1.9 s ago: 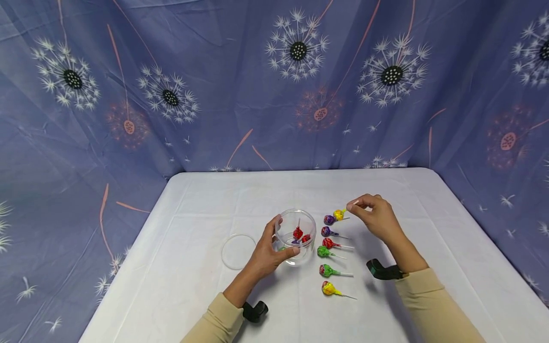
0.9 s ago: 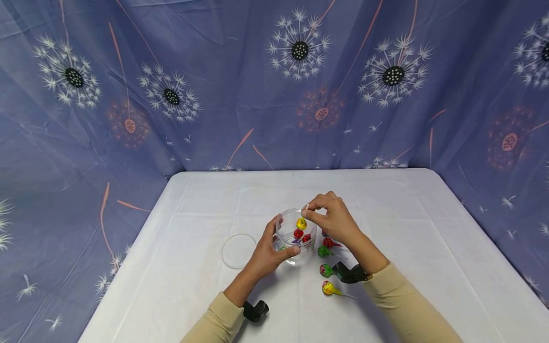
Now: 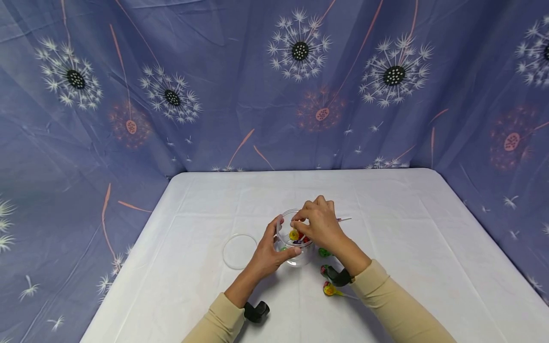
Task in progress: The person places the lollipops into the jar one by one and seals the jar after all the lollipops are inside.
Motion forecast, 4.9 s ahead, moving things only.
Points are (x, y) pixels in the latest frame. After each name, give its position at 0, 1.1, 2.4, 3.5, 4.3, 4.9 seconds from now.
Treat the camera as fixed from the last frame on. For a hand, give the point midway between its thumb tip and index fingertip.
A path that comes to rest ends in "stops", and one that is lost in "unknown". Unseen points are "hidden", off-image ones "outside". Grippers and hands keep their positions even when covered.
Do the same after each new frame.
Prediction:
yellow lollipop: (329, 289) (329, 289) (330, 290) (334, 285) (319, 230) (299, 226)
right hand: (297, 224) (338, 244) (348, 298) (348, 281) (334, 226) (308, 220)

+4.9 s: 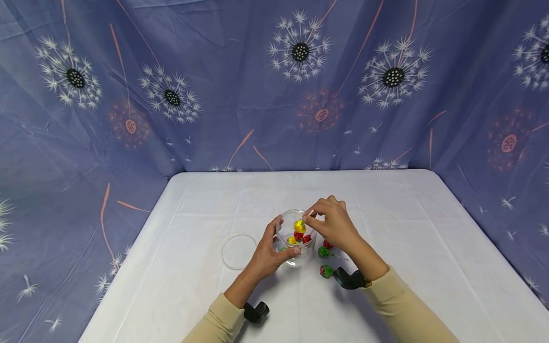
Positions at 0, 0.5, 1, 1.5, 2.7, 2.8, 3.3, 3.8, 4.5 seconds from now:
yellow lollipop: (299, 226) (296, 230) (298, 236) stops
right hand: (308, 220) (301, 224) (298, 225) (312, 223) (346, 266) (347, 270) (348, 275) stops

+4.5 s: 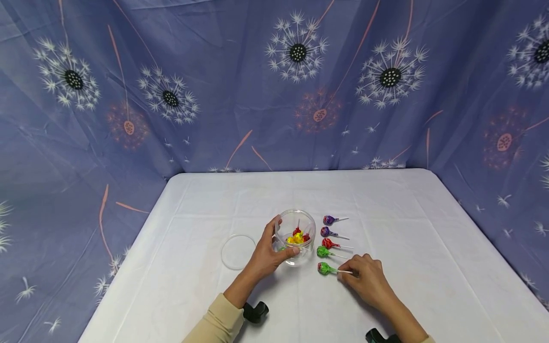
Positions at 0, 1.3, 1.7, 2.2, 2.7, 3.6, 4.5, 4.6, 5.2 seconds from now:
green lollipop: (323, 269) (330, 237) (320, 220) (313, 219) (301, 223) (292, 230) (282, 243) stops
right hand: (344, 276) (348, 240) (340, 221) (322, 214) (306, 215) (294, 221) (308, 222) (312, 223) (330, 236)

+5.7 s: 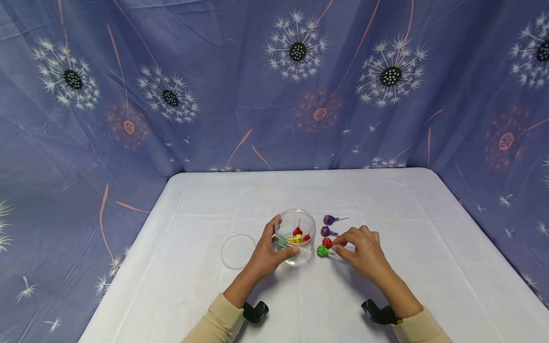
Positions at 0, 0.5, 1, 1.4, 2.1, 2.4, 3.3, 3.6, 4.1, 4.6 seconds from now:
green lollipop: (323, 252) (323, 252) (323, 252) (323, 251) (326, 255) (328, 248) (322, 218) (312, 216) (301, 219) (294, 224)
right hand: (340, 249) (342, 255) (342, 259) (343, 259) (345, 252) (346, 246) (341, 214) (331, 210) (311, 211) (300, 216)

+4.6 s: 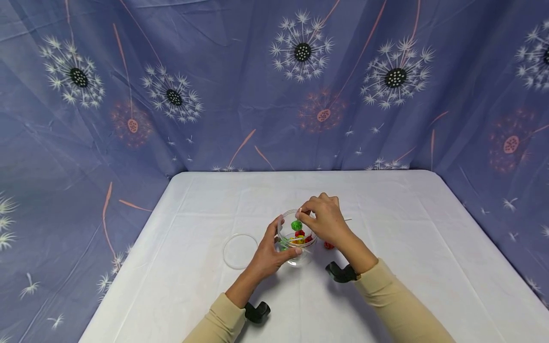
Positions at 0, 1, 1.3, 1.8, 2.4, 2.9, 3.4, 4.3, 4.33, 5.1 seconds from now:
green lollipop: (297, 225) (290, 234) stops
right hand: (303, 217) (296, 221) (301, 218) (315, 216) (332, 221) (344, 226) (350, 242) (350, 251) (350, 251) (351, 244)

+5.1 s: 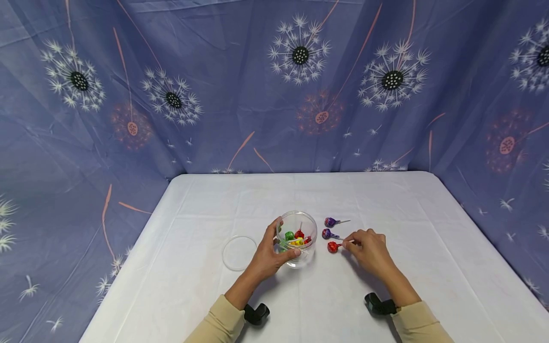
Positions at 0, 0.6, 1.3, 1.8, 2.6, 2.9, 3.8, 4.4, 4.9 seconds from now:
red lollipop: (333, 247) (337, 241) (325, 221) (312, 220) (297, 230) (296, 232) (292, 236) stops
right hand: (349, 245) (349, 235) (337, 213) (322, 213) (302, 223) (301, 223) (315, 218) (329, 220) (338, 223)

